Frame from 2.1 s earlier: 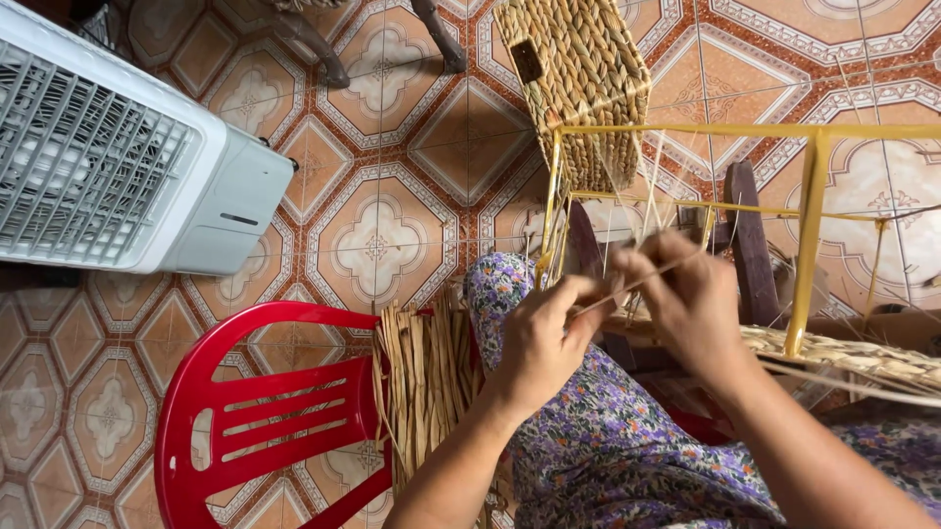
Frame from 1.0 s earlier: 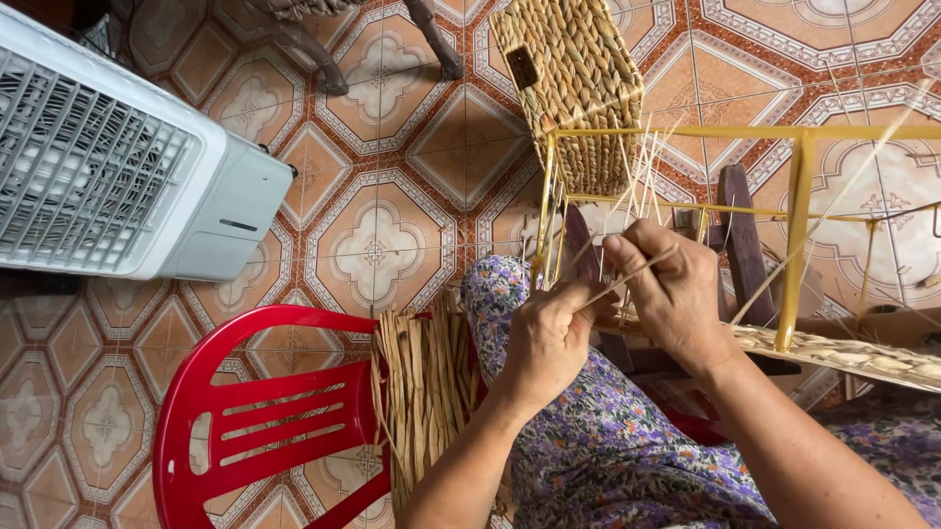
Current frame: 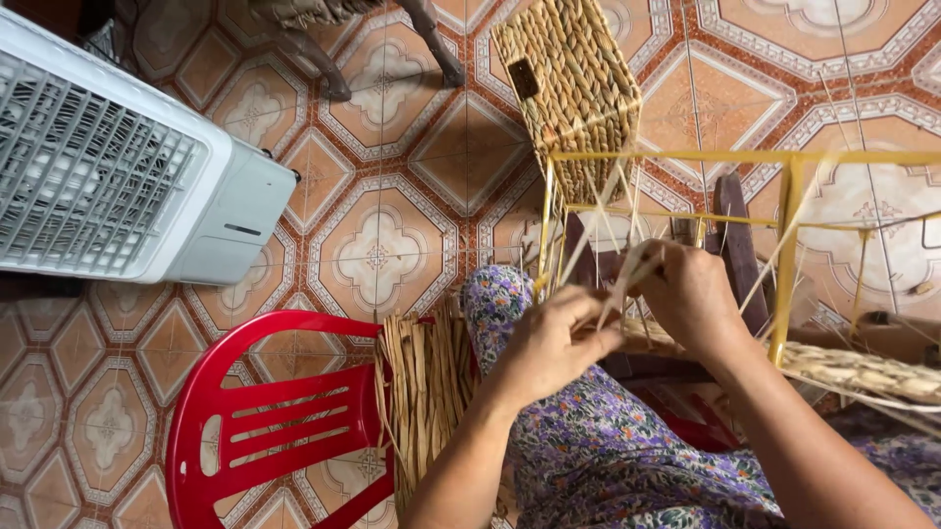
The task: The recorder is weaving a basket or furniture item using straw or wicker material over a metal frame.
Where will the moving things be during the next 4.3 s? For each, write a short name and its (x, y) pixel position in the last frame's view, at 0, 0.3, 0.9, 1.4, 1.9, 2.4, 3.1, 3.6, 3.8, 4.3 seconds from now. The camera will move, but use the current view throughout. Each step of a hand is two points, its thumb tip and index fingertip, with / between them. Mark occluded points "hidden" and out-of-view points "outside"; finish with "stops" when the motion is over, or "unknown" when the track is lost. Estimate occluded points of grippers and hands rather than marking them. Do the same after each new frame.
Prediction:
yellow metal basket frame with woven straw base: (765, 276) (765, 281) (761, 283) (766, 290) (767, 288) (775, 290) (782, 280) (790, 286) stops
left hand: (612, 327)/(605, 317) (628, 348)/(618, 343) (625, 351)/(631, 354) (632, 354)/(629, 344) (627, 351)/(631, 358) (623, 334)/(615, 338) (640, 330)/(629, 324) (655, 343)/(656, 339) (654, 327)/(656, 326) (690, 348)/(675, 344)
right hand: (629, 262)/(634, 262) (635, 265)/(633, 270) (635, 368)/(637, 359) (637, 358)/(632, 351) (647, 353)/(633, 365) (628, 270)/(621, 278) (665, 331)/(676, 311) (680, 331)/(681, 299) (692, 308)/(690, 286) (725, 320)/(724, 275)

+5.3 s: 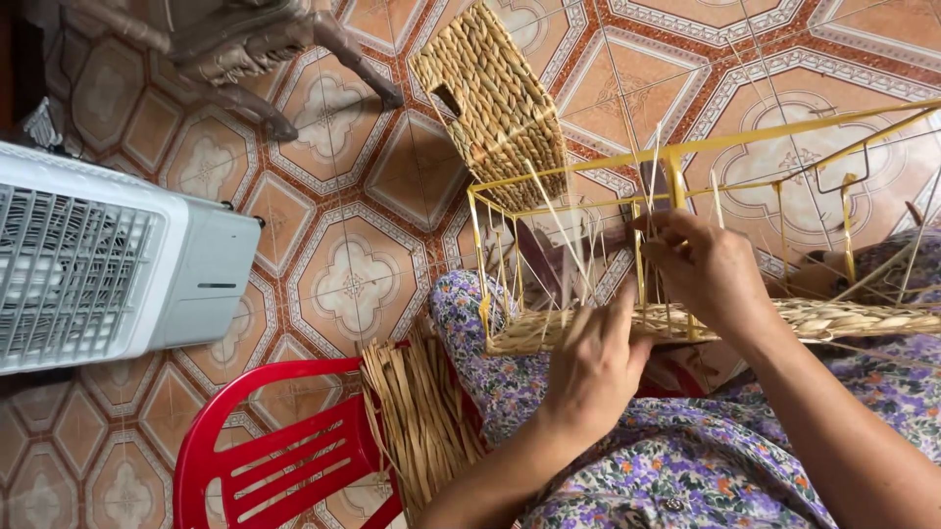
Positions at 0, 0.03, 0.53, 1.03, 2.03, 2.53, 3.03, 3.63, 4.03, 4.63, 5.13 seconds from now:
yellow metal basket frame with woven straw base: (698, 247) (700, 246) (705, 246) (719, 242) (707, 262) (692, 259) (693, 253) (689, 249) (692, 244) (681, 253) (688, 245)
left hand: (656, 339)/(642, 291) (654, 335)/(638, 282) (635, 321)/(605, 258) (746, 337)/(740, 303) (713, 349)/(714, 327) (696, 353)/(693, 345) (693, 337)/(690, 323) (704, 325)/(692, 312) (723, 337)/(708, 314) (735, 330)/(723, 293) (775, 352)/(768, 335)
right hand: (650, 248)/(655, 221) (651, 249)/(655, 221) (765, 269)/(752, 219) unknown

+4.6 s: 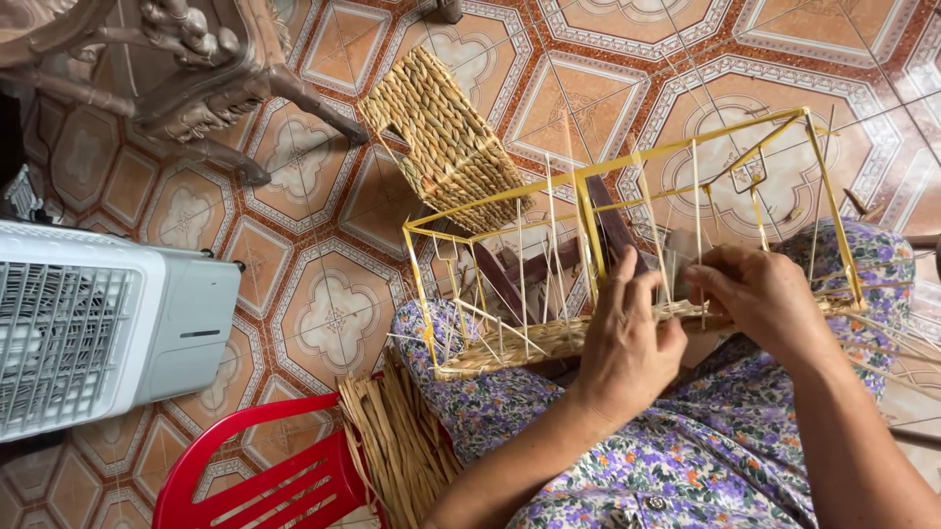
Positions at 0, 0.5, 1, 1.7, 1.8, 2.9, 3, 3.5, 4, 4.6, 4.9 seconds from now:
left hand: (673, 315)/(653, 281) (711, 330)/(703, 315) (696, 339)/(690, 336) (693, 296)/(690, 290) (698, 284)/(696, 279) (729, 293)/(717, 305) (728, 287)/(722, 298) (762, 320)/(761, 287) (762, 325)/(780, 300) (734, 274)/(729, 280) (714, 272)/(718, 283)
right hand: (695, 273)/(694, 281) (709, 325)/(712, 319) (705, 319)/(705, 319) (730, 305)/(736, 270) (746, 392)/(745, 365) (739, 241)/(733, 241) (739, 239)/(731, 239) (763, 276)/(752, 271) (796, 310)/(785, 303) (797, 316)/(805, 275) (747, 266)/(743, 255)

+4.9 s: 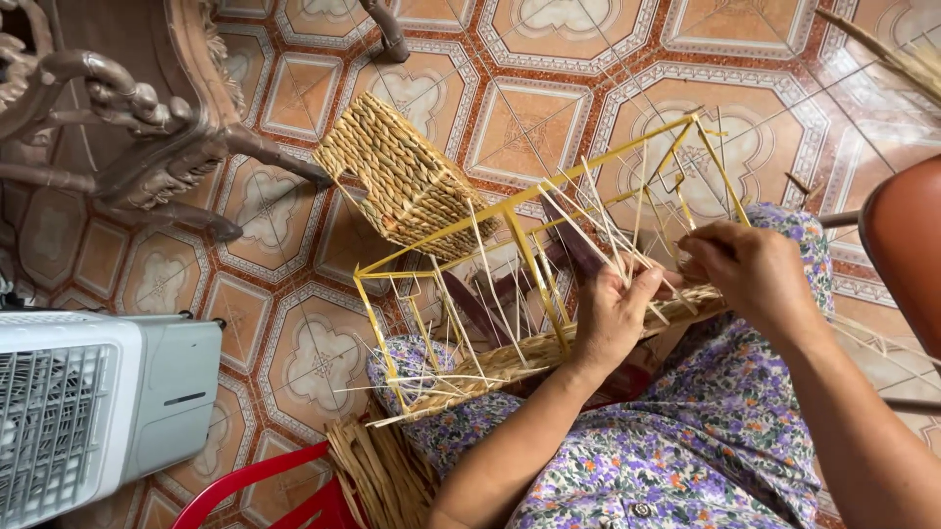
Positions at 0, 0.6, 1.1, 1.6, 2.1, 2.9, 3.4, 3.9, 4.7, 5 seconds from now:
yellow metal basket frame with woven straw base: (559, 269) (562, 273) (561, 270) (564, 268) (536, 232) (514, 174) (561, 188) (477, 241) (487, 244) (489, 233)
left hand: (657, 269)/(663, 279) (701, 278)/(699, 268) (704, 294)/(691, 271) (696, 330)/(688, 304) (634, 261)/(638, 249) (427, 344)/(438, 325) (450, 433)/(432, 403) (419, 400)/(415, 384) (467, 367)/(451, 341) (434, 298)/(450, 303)
right hand: (689, 260)/(687, 250) (737, 291)/(720, 264) (746, 263)/(751, 247) (758, 256)/(767, 239) (765, 331)/(770, 291) (742, 201)/(710, 198) (748, 218)/(728, 211) (619, 358)/(597, 287) (470, 307)/(469, 305) (493, 252)/(480, 261)

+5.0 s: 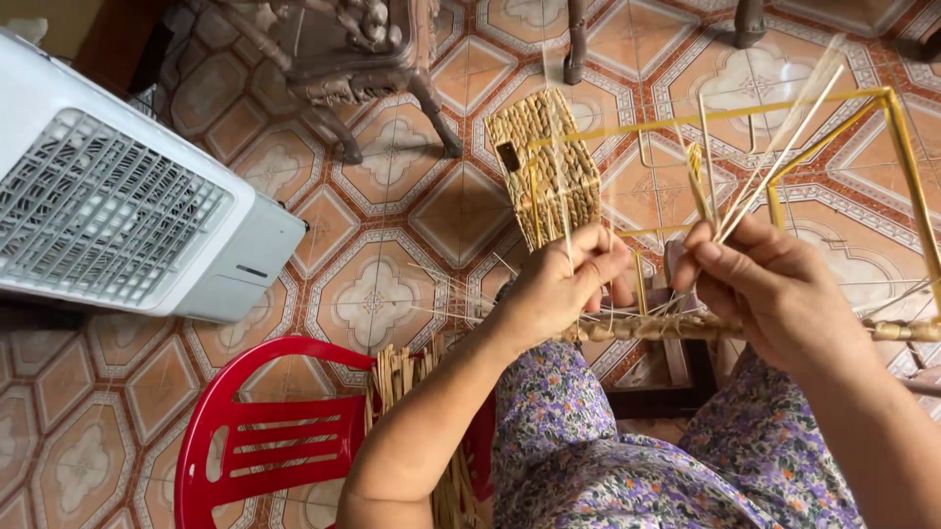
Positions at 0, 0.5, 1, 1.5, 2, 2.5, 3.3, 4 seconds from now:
yellow metal basket frame with woven straw base: (720, 228) (720, 225) (726, 232) (720, 229) (691, 226) (691, 217) (700, 202) (700, 195)
left hand: (625, 257)/(628, 272) (675, 296)/(685, 307) (659, 264)/(671, 297) (652, 263)/(662, 296) (610, 258)/(617, 256) (633, 209)/(599, 231) (796, 281)/(792, 248) (869, 230)/(828, 237)
right hand: (712, 245)/(691, 247) (691, 147)/(666, 151) (884, 400)/(907, 349) (754, 338)/(752, 311) (737, 221)/(745, 216) (786, 165)/(767, 144) (909, 260)/(881, 249) (887, 287)/(896, 256)

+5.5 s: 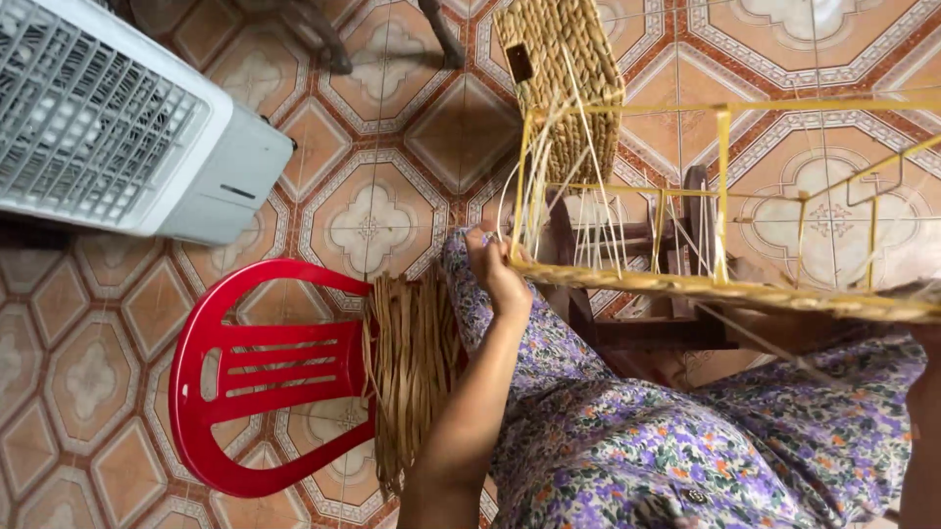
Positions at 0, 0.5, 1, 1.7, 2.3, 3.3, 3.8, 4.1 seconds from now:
yellow metal basket frame with woven straw base: (728, 213) (716, 249) (717, 254) (719, 262) stops
left hand: (498, 239)/(495, 227) (507, 276)/(518, 260) (487, 257)/(480, 231) (566, 287)/(566, 293) (568, 271)/(566, 276) (560, 325)/(553, 324) (593, 338)/(576, 327) (585, 331)/(578, 325)

